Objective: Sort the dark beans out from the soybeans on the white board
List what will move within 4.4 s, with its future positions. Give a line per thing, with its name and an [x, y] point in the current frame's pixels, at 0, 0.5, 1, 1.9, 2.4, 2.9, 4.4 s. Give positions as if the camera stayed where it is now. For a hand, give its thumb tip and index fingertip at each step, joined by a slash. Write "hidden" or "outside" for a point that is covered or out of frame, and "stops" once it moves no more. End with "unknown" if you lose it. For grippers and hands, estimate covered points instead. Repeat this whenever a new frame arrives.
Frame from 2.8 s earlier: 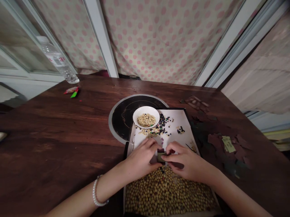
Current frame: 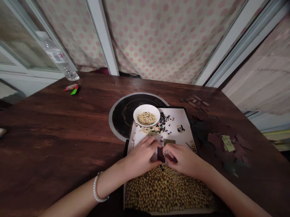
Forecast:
right hand: [170, 158]/[166, 158] [169, 159]/[166, 157] [172, 156]/[169, 155] [168, 132]/[165, 133] [165, 134]/[161, 135] [163, 136]/[159, 138] [175, 148]/[171, 149]

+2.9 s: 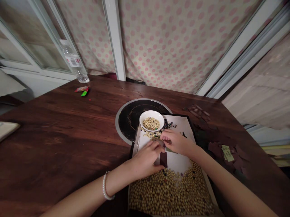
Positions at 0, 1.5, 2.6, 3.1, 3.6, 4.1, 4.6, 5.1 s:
small olive-green card: [171, 150] [171, 149] [165, 158] [164, 158] [165, 160] [165, 159] [174, 147] [174, 151]
right hand: [167, 141]/[163, 143] [178, 154]/[175, 154] [175, 165]/[170, 162] [174, 166]/[164, 164] [174, 166]/[164, 165] [173, 166]/[164, 166] [180, 155]/[172, 152] [173, 162]/[166, 163]

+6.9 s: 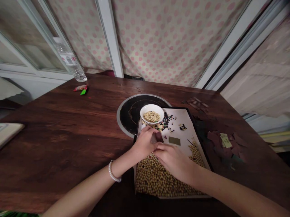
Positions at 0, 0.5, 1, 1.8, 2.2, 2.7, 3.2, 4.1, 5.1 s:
small olive-green card: [174, 141] [174, 141] [174, 141] [174, 140] [174, 139] [169, 145] [165, 148] [167, 145] [171, 135]
maroon and grey sandpaper piece: [158, 137] [158, 138] [158, 138] [164, 148] stops
left hand: [159, 143]/[160, 135] [157, 142]/[160, 137] [158, 143]/[161, 137] [165, 156]/[166, 146] stops
right hand: [159, 155]/[155, 158] [160, 156]/[155, 156] [163, 158]/[157, 158] [173, 145]/[168, 146] [180, 144]/[176, 140] [178, 151]/[173, 149] [173, 153]/[164, 153] [175, 151]/[166, 152] [174, 149]/[173, 149]

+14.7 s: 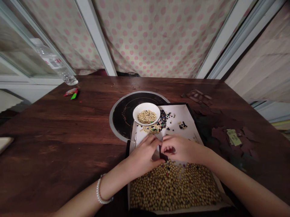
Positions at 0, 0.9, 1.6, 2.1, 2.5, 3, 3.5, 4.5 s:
small olive-green card: hidden [172, 139] [162, 155] [162, 154] [163, 154] [163, 155] [163, 151] [163, 152]
right hand: [166, 153]/[165, 157] [181, 143]/[178, 140] [173, 158]/[164, 159] [173, 159]/[163, 160] [173, 157]/[163, 157] [173, 158]/[164, 159] [173, 157]/[163, 156] [173, 157]/[163, 156]

